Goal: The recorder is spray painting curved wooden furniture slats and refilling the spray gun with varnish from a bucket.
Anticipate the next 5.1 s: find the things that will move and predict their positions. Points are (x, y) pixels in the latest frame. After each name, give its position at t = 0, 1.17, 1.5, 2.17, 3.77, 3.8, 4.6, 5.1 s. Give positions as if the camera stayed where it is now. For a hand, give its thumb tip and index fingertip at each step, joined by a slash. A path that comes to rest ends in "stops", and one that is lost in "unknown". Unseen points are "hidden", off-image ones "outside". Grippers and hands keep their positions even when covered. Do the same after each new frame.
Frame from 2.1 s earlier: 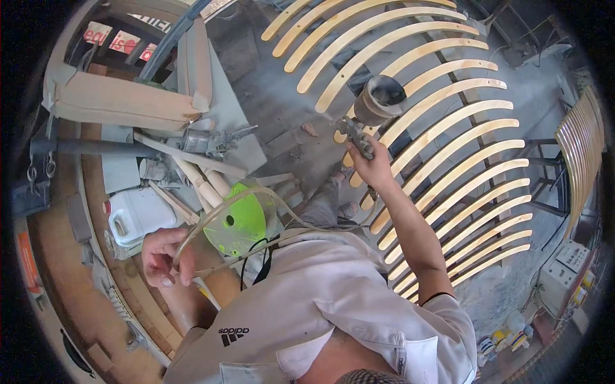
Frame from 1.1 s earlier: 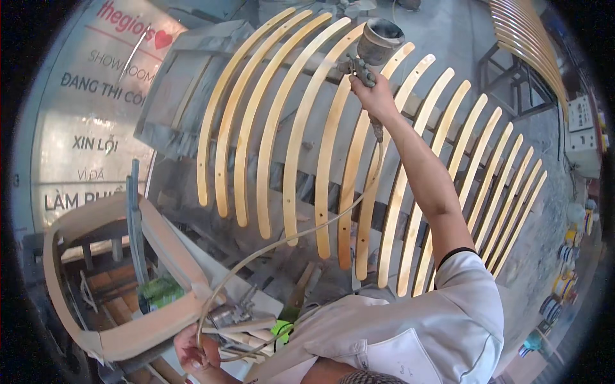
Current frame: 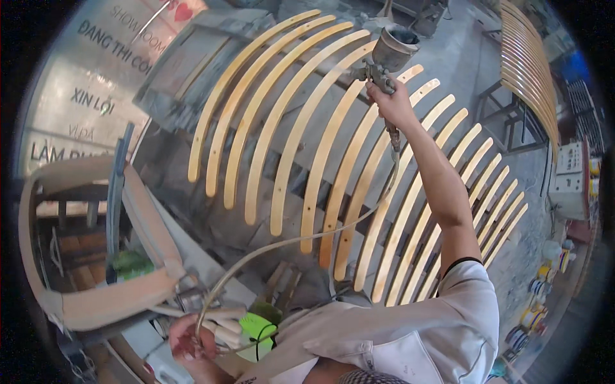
metal spray gun with cup: (384, 63) (360, 211) (381, 136) (417, 68) (371, 271) (374, 271) (418, 142) (438, 83)
thin beige air hose: (293, 240) (298, 354) (301, 312) (319, 213) (319, 364) (321, 365) (343, 304) (353, 242)
left hand: (185, 351)/(186, 307) outside outside/(209, 371) (170, 363)/(192, 347) outside outside outside/(233, 368) (220, 378)/(221, 336)
right hand: (372, 85)/(375, 85) (349, 245)/(350, 238) (362, 165)/(365, 162) (396, 74)/(398, 74) (368, 298)/(368, 291) (370, 298)/(370, 291) (397, 164)/(397, 161) (419, 92)/(421, 89)

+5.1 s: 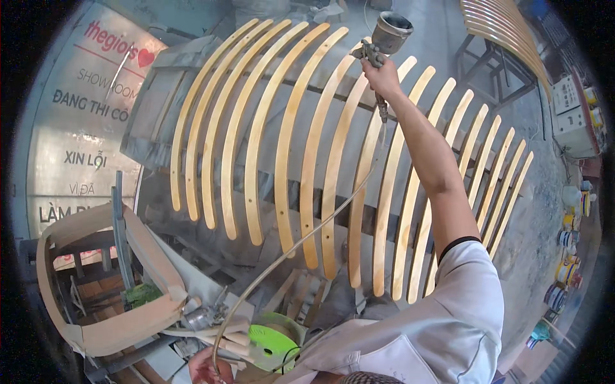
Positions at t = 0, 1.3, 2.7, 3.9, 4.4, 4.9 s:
metal spray gun with cup: (381, 46) (378, 215) (408, 103) (402, 189) (393, 285) (382, 300)
thin beige air hose: (303, 240) (362, 370) (345, 298) (365, 346) (376, 377) outside
left hand: (203, 383)/(205, 346) outside outside/(240, 376) outside outside outside
right hand: (363, 62)/(367, 59) (370, 246)/(372, 240) (390, 128)/(391, 123) (390, 221)/(389, 209) (389, 312)/(386, 302) (372, 328)/(374, 318)

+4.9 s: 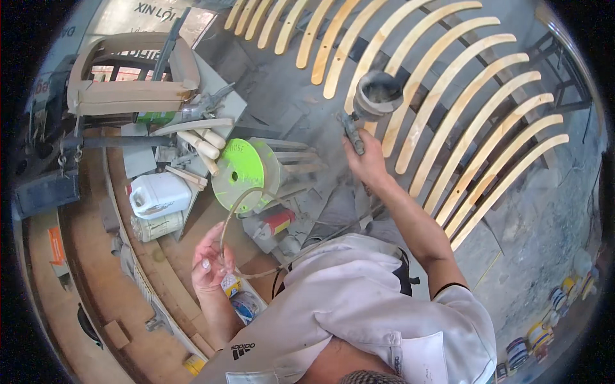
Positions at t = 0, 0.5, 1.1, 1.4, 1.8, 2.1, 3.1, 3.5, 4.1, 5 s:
metal spray gun with cup: (365, 110) (292, 77) (256, 82) (326, 158) (389, 260) (407, 292) (370, 157) (407, 67) (447, 7) outside
thin beige air hose: (283, 204) (233, 192) (215, 183) (240, 215) (289, 248) (317, 265) (277, 197) (319, 183) (362, 110) (382, 60)
left hand: (204, 264)/(222, 223) (194, 244)/(208, 212) (183, 245)/(195, 217) (187, 244)/(205, 215) (219, 258)/(242, 226) (239, 262)/(262, 232) (224, 204)/(224, 188) (235, 234)/(231, 216) (230, 238)/(238, 216) (243, 208)/(248, 210)
right hand: (343, 142)/(350, 135) (277, 106)/(283, 101) (245, 106)/(249, 99) (302, 169)/(307, 170) (362, 253)/(365, 254) (389, 280)/(389, 282) (345, 180)/(350, 178) (389, 87)/(392, 85) (427, 13)/(431, 15) outside

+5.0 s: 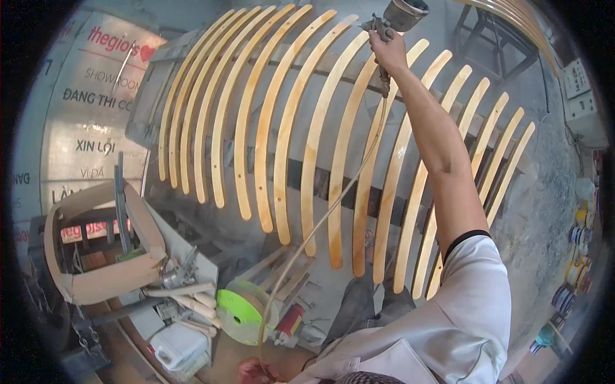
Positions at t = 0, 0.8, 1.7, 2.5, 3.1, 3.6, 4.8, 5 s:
metal spray gun with cup: (392, 23) (355, 243) (378, 267) (380, 272) (388, 155) (411, 64) (404, 172) (404, 236)
thin beige air hose: (322, 221) (350, 365) (355, 369) (358, 369) (357, 324) (366, 262) (407, 342) (411, 361)
left hand: (260, 366)/(264, 362) outside outside outside outside outside/(283, 377) outside outside
right hand: (371, 34)/(375, 37) (360, 274)/(361, 265) (374, 298)/(373, 289) (375, 300)/(375, 291) (375, 186)/(376, 180) (392, 82)/(393, 77) (399, 210)/(394, 199) (405, 268)/(401, 258)

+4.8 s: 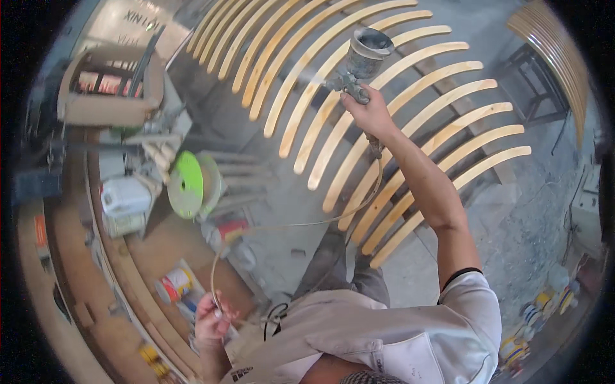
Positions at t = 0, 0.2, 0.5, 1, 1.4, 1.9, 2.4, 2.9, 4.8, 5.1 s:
metal spray gun with cup: (358, 71) (341, 125) (339, 160) (381, 88) (414, 49) (459, 33) (446, 49) (353, 142) (476, 57) (493, 54)
thin beige air hose: (300, 225) (298, 263) (296, 280) (304, 224) (327, 185) (384, 163) (383, 209) (332, 300) (423, 201) (448, 188)
left hand: (218, 313)/(218, 292) (231, 329)/(231, 308) (233, 334)/(233, 315) (215, 302)/(220, 284) (224, 301)/(230, 283) (287, 321)/(290, 301) (278, 353)/(286, 348) (286, 377)/(284, 369) (315, 366)/(313, 358) (321, 365)/(319, 357)
right hand: (343, 98)/(345, 93) (332, 158)/(334, 150) (332, 191)/(334, 183) (359, 113)/(363, 111) (392, 62)/(396, 60) (440, 35)/(443, 35) (426, 63)/(427, 64) (344, 173)/(347, 168) (457, 66)/(458, 66) (477, 56)/(478, 57)

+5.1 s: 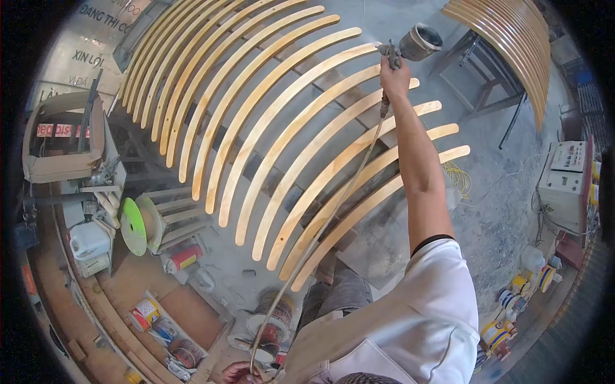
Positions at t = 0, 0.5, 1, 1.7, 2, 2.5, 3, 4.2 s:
metal spray gun with cup: (406, 50) (333, 107) (249, 224) (293, 196) (324, 152) (381, 88) (435, 71) (272, 225)
thin beige air hose: (322, 230) (293, 286) (279, 344) (289, 337) (299, 317) (327, 278) (356, 258) (304, 339)
left hand: (248, 381)/(247, 374) outside/(252, 377) outside outside outside outside/(276, 377) (284, 380)/(283, 373) outside/(287, 382)
right hand: (383, 58)/(387, 57) (314, 135)/(317, 132) (252, 251)/(254, 244) (286, 226)/(289, 220) (307, 183)/(312, 178) (361, 111)/(365, 109) (411, 80)/(414, 78) (274, 252)/(275, 242)

